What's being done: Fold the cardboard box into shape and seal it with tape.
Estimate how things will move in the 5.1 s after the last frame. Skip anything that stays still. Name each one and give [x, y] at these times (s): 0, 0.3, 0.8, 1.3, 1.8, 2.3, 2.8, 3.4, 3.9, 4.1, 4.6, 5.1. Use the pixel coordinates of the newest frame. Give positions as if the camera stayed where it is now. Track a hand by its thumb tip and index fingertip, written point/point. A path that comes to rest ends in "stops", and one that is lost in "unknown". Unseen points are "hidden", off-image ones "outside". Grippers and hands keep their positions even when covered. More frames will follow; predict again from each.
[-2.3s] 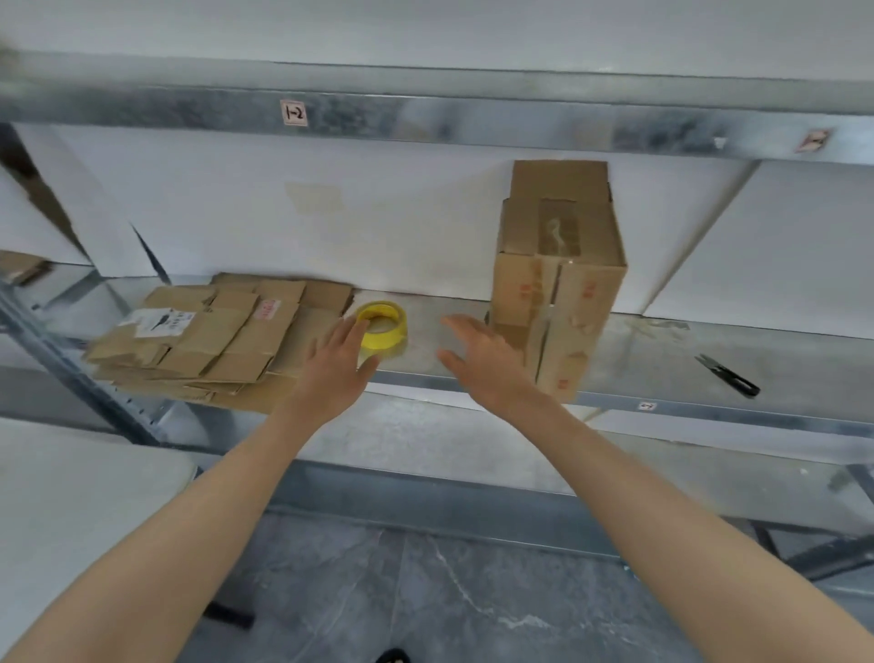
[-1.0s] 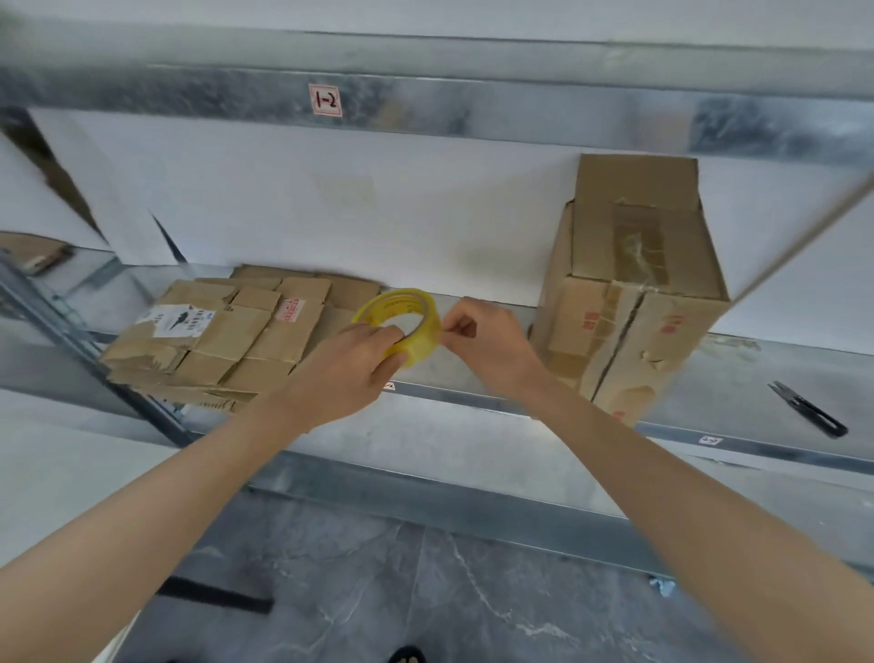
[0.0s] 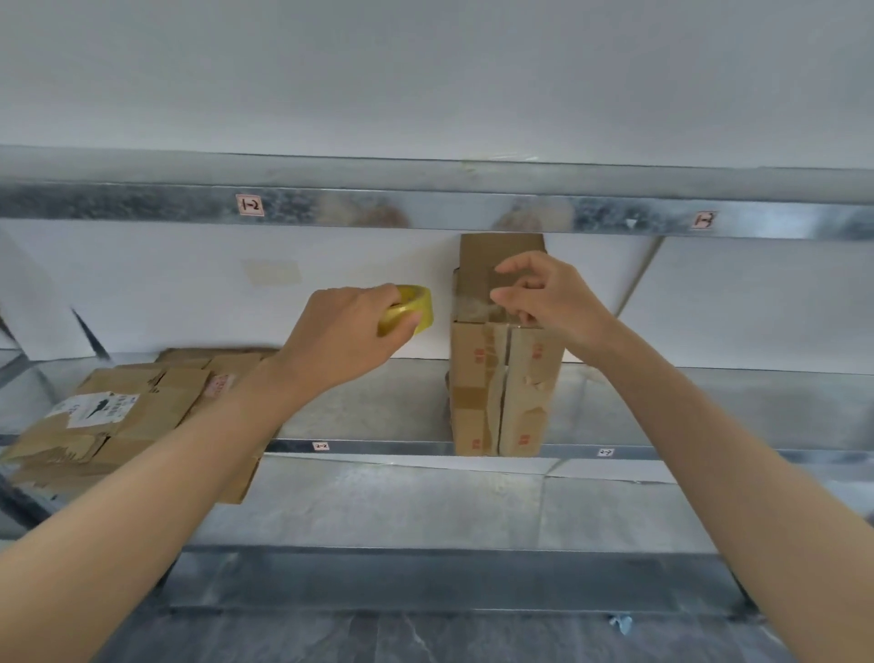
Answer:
yellow tape roll: [404, 310] [417, 299] [426, 309] [407, 312] [414, 308] [413, 334] [416, 328] [421, 327] [429, 336] [433, 338] [434, 342] [439, 342]
left hand: [414, 313]/[387, 315] [435, 307]/[400, 314] [431, 322]/[414, 324] [413, 323]/[396, 326] [431, 310]/[391, 307] [424, 307]/[390, 330] [427, 305]/[394, 328] [441, 314]/[397, 327] [447, 318]/[412, 344] [450, 316]/[416, 343] stops
right hand: [491, 291]/[493, 271] [488, 292]/[487, 270] [487, 311]/[454, 269] [469, 298]/[462, 293] [513, 285]/[514, 291] [561, 286]/[564, 292] [592, 308]/[595, 312] [591, 320]/[595, 323] [556, 340]/[560, 348] [553, 346]/[552, 351] [623, 401]/[630, 383] [644, 419]/[661, 416]

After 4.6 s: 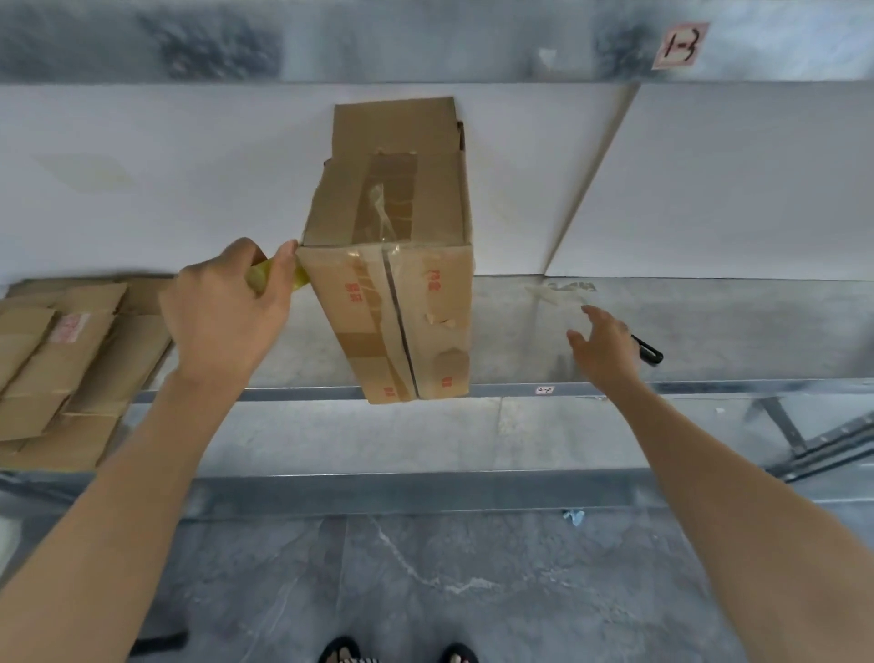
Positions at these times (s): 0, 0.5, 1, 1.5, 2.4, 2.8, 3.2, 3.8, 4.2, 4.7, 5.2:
yellow tape roll: [270, 276] [274, 277] [275, 277] [286, 273] [261, 281] [272, 303] [250, 328] [264, 311] [268, 299] [265, 326] [263, 341]
brown cardboard box: [395, 260] [395, 260] [395, 260] [395, 260] [409, 275] [378, 280] [361, 281] [361, 281] [368, 280] [399, 281] [392, 274]
black thread snips: [642, 349] [614, 332] [586, 341] [509, 219] [146, 198] [84, 220] [117, 360] [64, 290] [14, 223] [132, 206] [126, 210]
left hand: [283, 239]/[254, 280] [286, 235]/[255, 283] [285, 240]/[257, 285] [278, 281]/[296, 284] [293, 268]/[319, 255] [305, 279]/[325, 294] [300, 282]/[317, 303] [299, 280]/[319, 298] [316, 310]/[325, 296] [277, 291]/[285, 307] [289, 370]/[302, 339]
right hand: [572, 330]/[585, 307] [598, 349]/[621, 343] [603, 358]/[602, 358] [561, 241]/[556, 221] [343, 232]/[376, 192] [350, 228]/[386, 217] [336, 335]/[342, 365] [334, 314]/[335, 363] [313, 237]/[385, 222] [326, 241]/[389, 193] [340, 214]/[389, 221]

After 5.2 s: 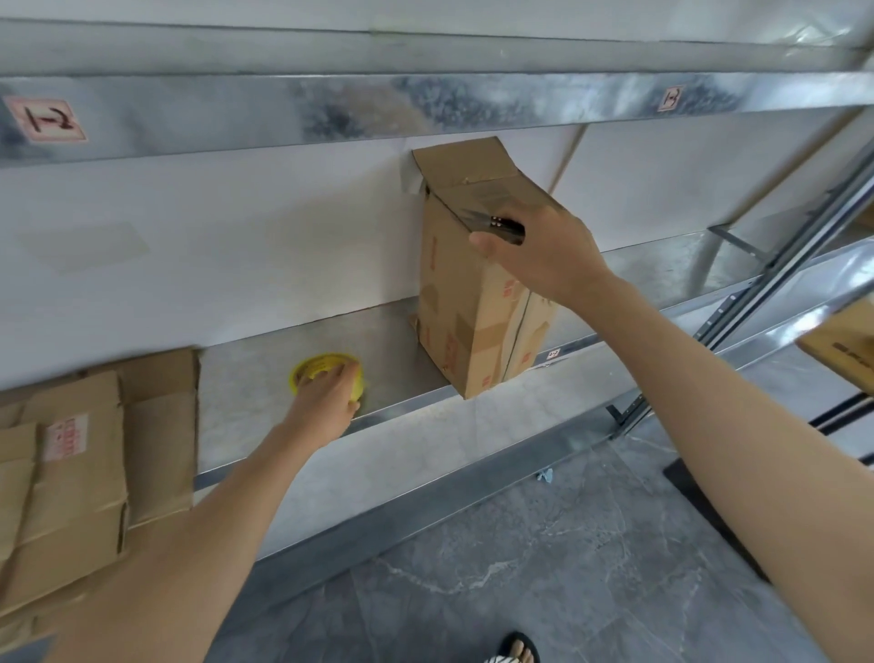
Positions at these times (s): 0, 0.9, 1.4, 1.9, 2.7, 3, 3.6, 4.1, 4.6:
yellow tape roll: [325, 379] [351, 380] stops
brown cardboard box: [489, 273] [510, 266] [508, 258] [506, 259] [504, 263] [510, 262] [507, 263] [503, 264] [518, 263]
black thread snips: [497, 226] [709, 175] [633, 247] [619, 305] stops
left hand: [354, 400]/[352, 369] [506, 208]/[488, 190] [498, 211]/[485, 215] [530, 238]/[473, 209] [503, 216]/[489, 225] [506, 224]/[471, 206] [505, 221]/[474, 205] [501, 228]/[475, 208] [513, 216]/[488, 205]
right hand: [476, 228]/[493, 231] [565, 193]/[553, 196] [557, 272]/[557, 282] [532, 287]/[528, 279] [540, 216]/[516, 215] [551, 221]/[536, 199] [556, 203]/[533, 199] [495, 203]/[508, 188] [563, 213]/[546, 188]

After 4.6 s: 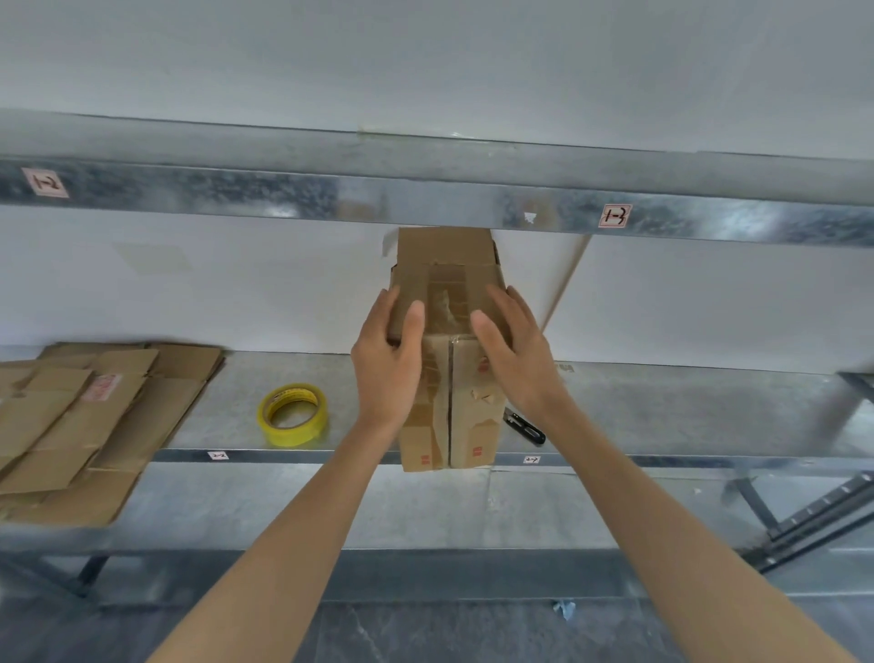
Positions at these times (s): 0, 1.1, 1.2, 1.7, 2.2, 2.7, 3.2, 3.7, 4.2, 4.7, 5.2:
yellow tape roll: [294, 414] [294, 414] [294, 414] [294, 414] [294, 414] [294, 414] [294, 414] [294, 414] [294, 414] [285, 421] [255, 363]
brown cardboard box: [448, 350] [442, 389] [442, 392] [426, 411] [415, 379] [407, 356] [430, 358] [410, 357] [407, 351] stops
left hand: [413, 303]/[409, 288] [522, 382]/[495, 321] [523, 387]/[495, 329] [392, 405]/[371, 375] [352, 365]/[319, 327] [439, 351]/[398, 285] [417, 364]/[391, 307] [399, 341]/[367, 289] [364, 349]/[324, 296] [284, 452]/[287, 434] [277, 379]/[267, 387]
right hand: [478, 311]/[488, 283] [543, 335]/[524, 352] [537, 342]/[532, 352] [505, 407]/[517, 376] [514, 389]/[508, 370] [462, 351]/[458, 342] [466, 315]/[463, 284] [465, 320]/[454, 301] [442, 314]/[442, 295] [430, 323]/[433, 291] [359, 302]/[361, 263]

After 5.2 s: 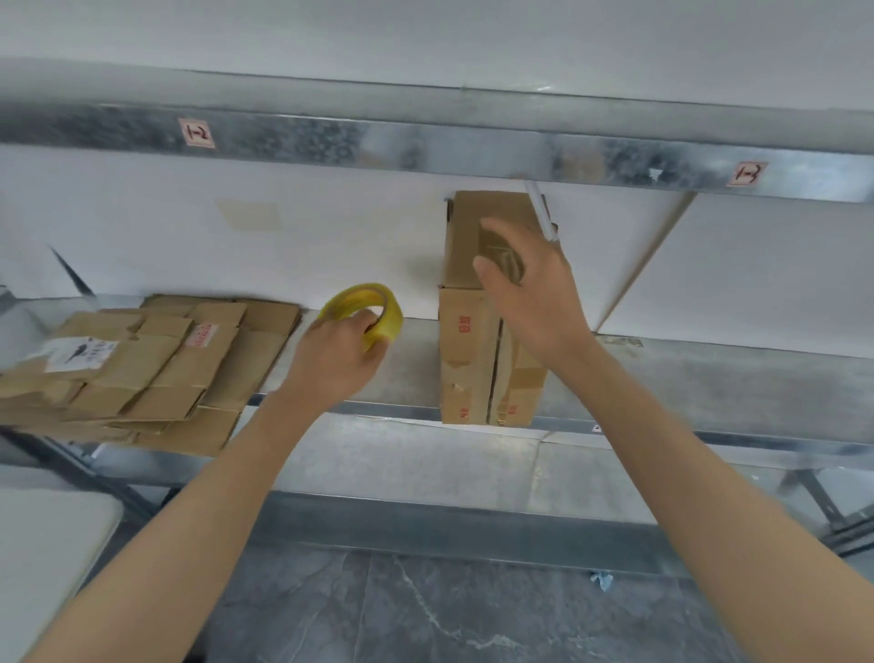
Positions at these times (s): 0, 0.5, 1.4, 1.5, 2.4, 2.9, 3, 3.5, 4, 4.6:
yellow tape roll: [362, 316] [410, 263] [457, 308] [452, 319] [396, 305] [412, 300] [420, 305] [432, 308] [427, 316] [459, 316]
black thread snips: [586, 387] [586, 387] [586, 387] [586, 387] [586, 387] [586, 387] [586, 387] [586, 387] [572, 378] [624, 274]
left hand: [382, 332]/[372, 339] [439, 272]/[396, 292] [428, 263]/[410, 305] [437, 272]/[412, 310] [394, 258]/[357, 299] [414, 277]/[375, 304] [423, 285]/[389, 314] [426, 293]/[405, 325] [423, 294]/[399, 332] [450, 316]/[435, 323]
right hand: [478, 258]/[479, 221] [450, 257]/[443, 262] [576, 237]/[588, 241] [576, 239]/[585, 245] [627, 284]/[627, 286] [614, 300]/[615, 300] [599, 292]/[601, 296] [559, 316]/[556, 328] [576, 388]/[589, 384] [629, 288]/[615, 285]

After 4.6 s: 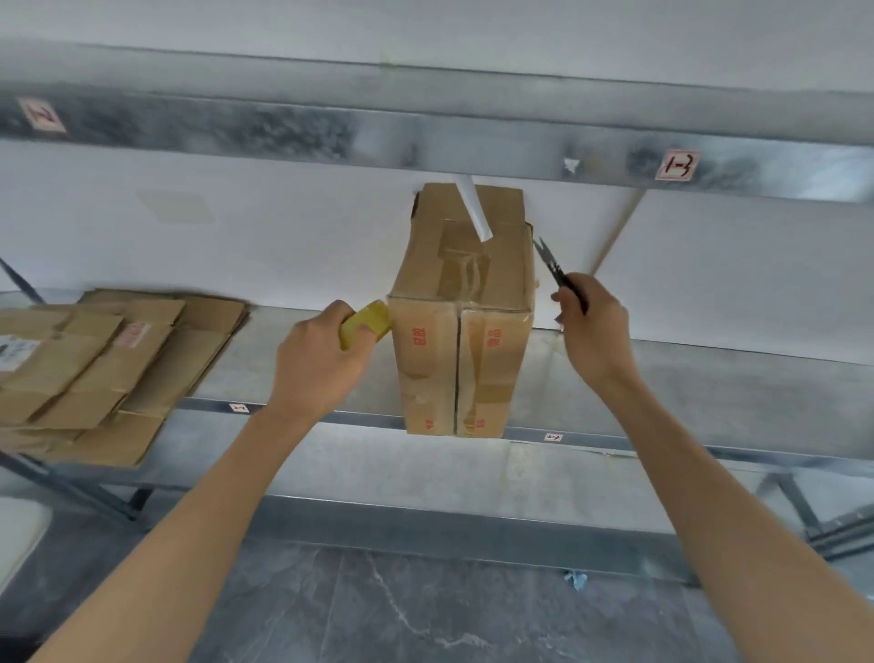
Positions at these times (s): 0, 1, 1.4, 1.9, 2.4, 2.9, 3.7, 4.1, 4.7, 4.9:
yellow tape roll: [365, 324] [330, 333] [336, 362] [317, 382] [314, 378] [317, 375] [329, 344] [308, 334] [326, 370] [332, 375]
brown cardboard box: [463, 313] [443, 328] [439, 332] [417, 336] [417, 336] [417, 336] [437, 335] [449, 328] [450, 320] [451, 319]
black thread snips: [560, 275] [377, 262] [400, 255] [383, 396] [364, 385] [344, 375] [385, 257] [398, 250] [406, 242] [412, 242]
left hand: [360, 323]/[351, 329] [354, 335]/[356, 319] [359, 343]/[372, 348] [356, 342]/[366, 352] [354, 337]/[366, 342] [356, 337]/[370, 342] [358, 348]/[362, 344] [325, 322]/[342, 335] [342, 389]/[351, 359] [349, 398]/[360, 366]
right hand: [568, 290]/[555, 285] [398, 290]/[413, 282] [413, 252]/[431, 241] [394, 385]/[397, 419] [389, 373]/[388, 395] [379, 367]/[370, 398] [389, 268]/[435, 246] [389, 275]/[441, 239] [391, 266]/[444, 240] [395, 266]/[444, 240]

